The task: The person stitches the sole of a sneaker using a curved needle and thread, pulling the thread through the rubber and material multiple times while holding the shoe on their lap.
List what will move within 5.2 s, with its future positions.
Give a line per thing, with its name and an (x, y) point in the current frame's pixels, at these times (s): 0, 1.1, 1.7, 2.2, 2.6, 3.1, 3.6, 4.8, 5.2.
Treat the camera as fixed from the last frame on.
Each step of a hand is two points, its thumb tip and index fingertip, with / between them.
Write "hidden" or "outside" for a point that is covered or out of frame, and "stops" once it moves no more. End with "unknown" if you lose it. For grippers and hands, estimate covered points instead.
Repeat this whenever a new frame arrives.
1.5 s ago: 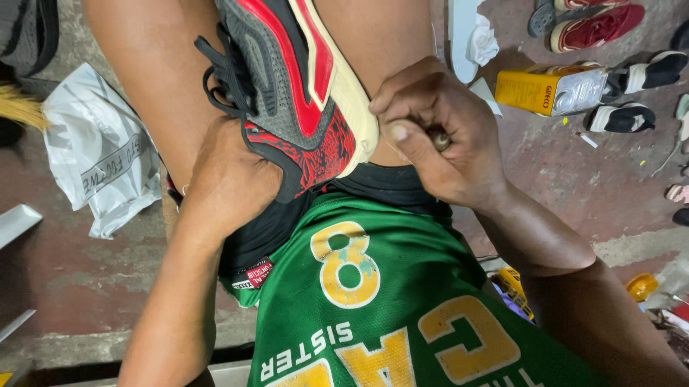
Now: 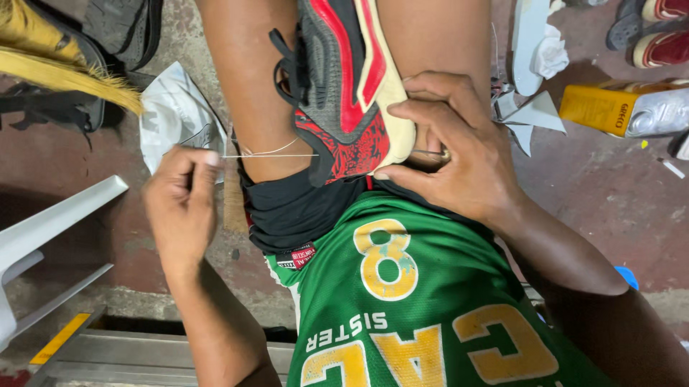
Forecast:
red, gray and black sneaker with cream sole: (347, 91) outside (294, 23) (270, 5) (262, 2) (316, 7) outside outside outside
wooden-handled stitching awl: (433, 155) hidden (472, 45) (502, 7) outside stops
wooden-handled hooked awl: hidden hidden hidden hidden hidden hidden hidden (578, 67) (534, 134)
left hand: (217, 149)/(219, 153) (203, 29)/(206, 2) (287, 71)/(262, 30) (290, 80)/(257, 41) (311, 92)/(279, 49) (327, 121)/(299, 79) (376, 97)/(373, 75) (380, 144)/(382, 101) (374, 151)/(364, 117)
right hand: (384, 174)/(396, 110) (501, 73)/(482, 68) (462, 43)/(461, 37) (480, 18)/outside outside outside outside (600, 71)/(565, 68) (550, 138)/(518, 120)

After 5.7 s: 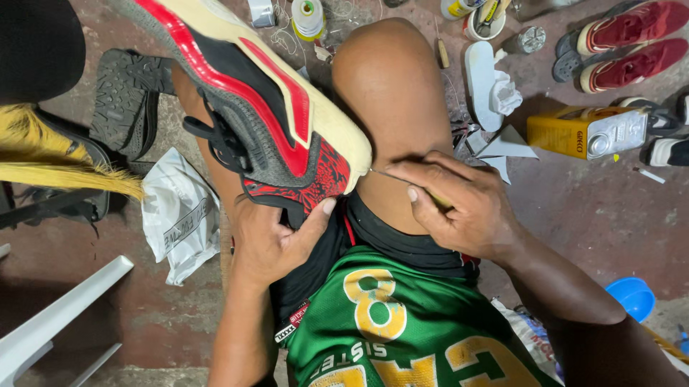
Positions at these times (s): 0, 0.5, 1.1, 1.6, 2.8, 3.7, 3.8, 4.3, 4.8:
red, gray and black sneaker with cream sole: (269, 108) (271, 110) (274, 112) (277, 121) (294, 128) (234, 159) (227, 171) (290, 107) (288, 115)
white thread: (228, 231) (231, 226) (234, 220) (232, 224) (272, 203) (271, 220) (271, 221) (271, 228) (381, 142)
left hand: (327, 203)/(310, 168) (330, 200)/(315, 180) (337, 200)/(320, 181) (336, 194)/(324, 177) (244, 177)/(261, 180) (297, 85)/(293, 88) (311, 81)/(310, 83) (274, 158)/(282, 151) (292, 173)/(306, 160)
right hand: (415, 188)/(395, 165) (400, 177)/(381, 157) (409, 194)/(384, 160) (381, 185)/(374, 165) (374, 176)/(387, 162) (320, 210)/(305, 193) (313, 220)/(298, 204) (396, 179)/(392, 164) (404, 141)/(465, 118)

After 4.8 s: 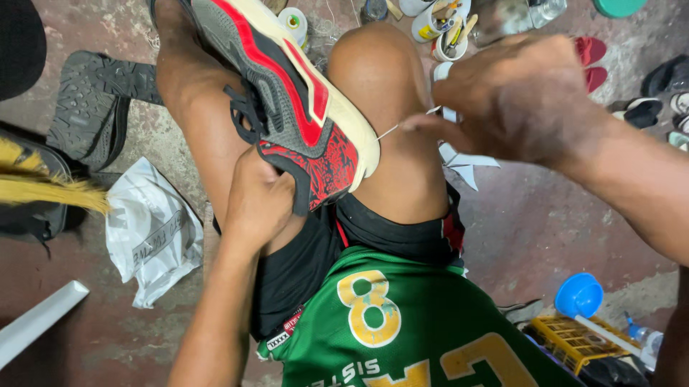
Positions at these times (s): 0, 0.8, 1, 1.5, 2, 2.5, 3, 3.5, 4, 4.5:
red, gray and black sneaker with cream sole: (296, 108) (293, 74) (303, 77) (307, 74) (306, 101) (308, 93) (295, 96) (289, 99) (289, 100) (308, 111)
wooden-handled hooked awl: hidden (443, 139) (434, 144) (409, 158) (399, 168) (419, 155) (424, 161) (426, 100) (390, 170) (393, 148)
white thread: (390, 130) (395, 148) (385, 136) (325, 121) (317, 122) (329, 130) (369, 170) (378, 110) (383, 94) (397, 93)
left hand: (298, 164)/(312, 151) (395, 153)/(383, 136) (375, 149)/(371, 139) (304, 127)/(298, 108) (274, 118)/(271, 95) (272, 125)/(269, 100) (375, 184)/(370, 101) (394, 198)/(346, 76) (387, 191)/(338, 94) (292, 167)/(302, 157)
right hand: (413, 129)/(469, 107) (407, 159)/(436, 139) (401, 144)/(433, 127) (370, 164)/(378, 121) (373, 165)/(378, 157) (383, 179)/(390, 142) (384, 172)/(399, 167) (399, 89)/(411, 88) (405, 160)/(393, 134) (347, 185)/(360, 124)

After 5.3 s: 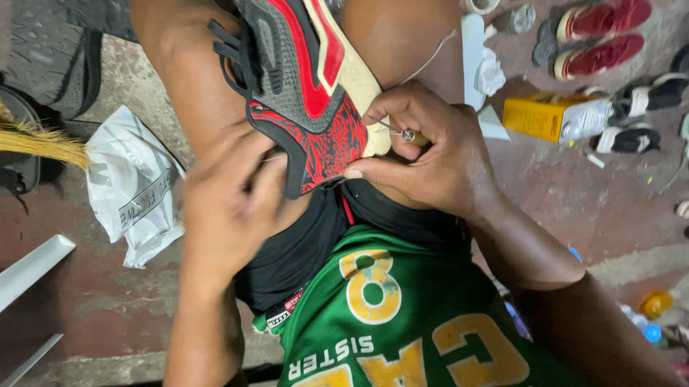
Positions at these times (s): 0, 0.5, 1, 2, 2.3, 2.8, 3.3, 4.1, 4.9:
red, gray and black sneaker with cream sole: (307, 91) (312, 90) (318, 87) (294, 92) (294, 87) (301, 84) (218, 123) (261, 84) (289, 91)
wooden-handled hooked awl: (412, 137) (415, 137) (442, 110) (380, 103) (371, 82) (506, 66) (483, 67) (457, 67) (393, 165)
white thread: (425, 62) (433, 57) (406, 81) (211, 181) (206, 184) (413, 66) (315, 129) (391, 96) (396, 88)
left hand: (273, 166)/(271, 139) (298, 151)/(306, 151) (294, 150)/(294, 162) (314, 164)/(313, 150) (314, 164)/(320, 151) (276, 197)/(310, 167) (268, 217)/(258, 178) (329, 183)/(316, 153) (338, 180)/(327, 154)
right hand: (351, 173)/(375, 119) (361, 171)/(375, 102) (410, 165)/(421, 53) (328, 104)/(354, 104) (323, 79)/(346, 87) (522, 3)/(485, 13) (407, 88)/(403, 81) (482, 100)/(469, 78) (404, 169)/(378, 142)

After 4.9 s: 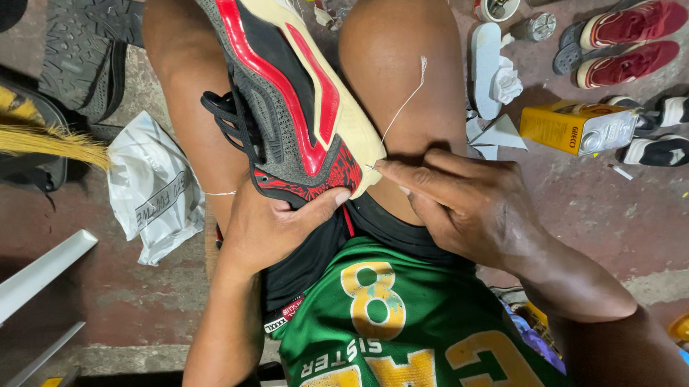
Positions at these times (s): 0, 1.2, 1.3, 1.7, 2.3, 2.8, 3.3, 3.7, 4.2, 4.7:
red, gray and black sneaker with cream sole: (296, 108) (296, 115) (296, 116) (295, 119) (328, 130) (315, 136) (311, 135) (312, 130) (311, 135) (313, 127)
white thread: (404, 105) (388, 108) (388, 107) (387, 106) (258, 199) (283, 224) (409, 107) (408, 95) (401, 94) (406, 90)
left hand: (343, 196)/(333, 169) (341, 188)/(332, 178) (341, 187)/(334, 180) (340, 182)/(333, 169) (176, 230)/(158, 210) (223, 210)/(248, 216) (306, 182)/(323, 160) (300, 176)/(314, 155) (320, 164)/(321, 148) (316, 170)/(322, 153)
right hand: (410, 186)/(384, 159) (411, 196)/(380, 162) (410, 196)/(376, 162) (386, 176)/(372, 163) (422, 164)/(407, 159) (402, 176)/(408, 158) (431, 194)/(398, 174) (418, 192)/(394, 167) (401, 176)/(400, 169) (392, 167)/(418, 123)

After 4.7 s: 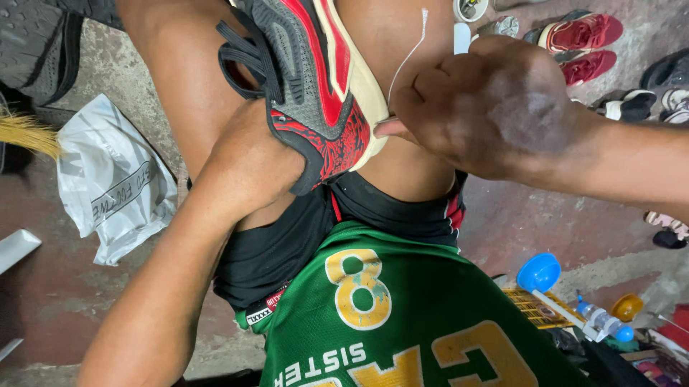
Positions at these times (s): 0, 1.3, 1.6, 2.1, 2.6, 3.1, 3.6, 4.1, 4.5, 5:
red, gray and black sneaker with cream sole: (312, 91) (309, 56) (320, 46) (311, 53) (307, 60) (307, 54) (306, 61) (307, 59) (310, 52) (313, 100)
wooden-handled hooked awl: hidden hidden (446, 124) (452, 139) (442, 93) (422, 122) (402, 152) (444, 50) (430, 92) (412, 144)
white thread: (407, 58) (397, 136) (372, 119) (366, 145) (401, 114) (383, 139) (364, 162) (395, 78) (372, 170) (392, 73)
left hand: (312, 141)/(318, 124) (390, 143)/(394, 115) (355, 121)/(348, 126) (351, 148)/(370, 74) (391, 191)/(369, 51) (384, 159)/(336, 48) (386, 180)/(377, 64) (394, 183)/(364, 54) (395, 164)/(376, 73) (303, 179)/(305, 174)
right hand: (395, 134)/(423, 86) (421, 141)/(454, 119) (396, 162)/(394, 101) (414, 158)/(411, 144) (409, 89)/(430, 78) (392, 147)/(403, 123) (368, 166)/(379, 150) (464, 65)/(471, 38) (403, 162)/(390, 132) (364, 198)/(374, 118)

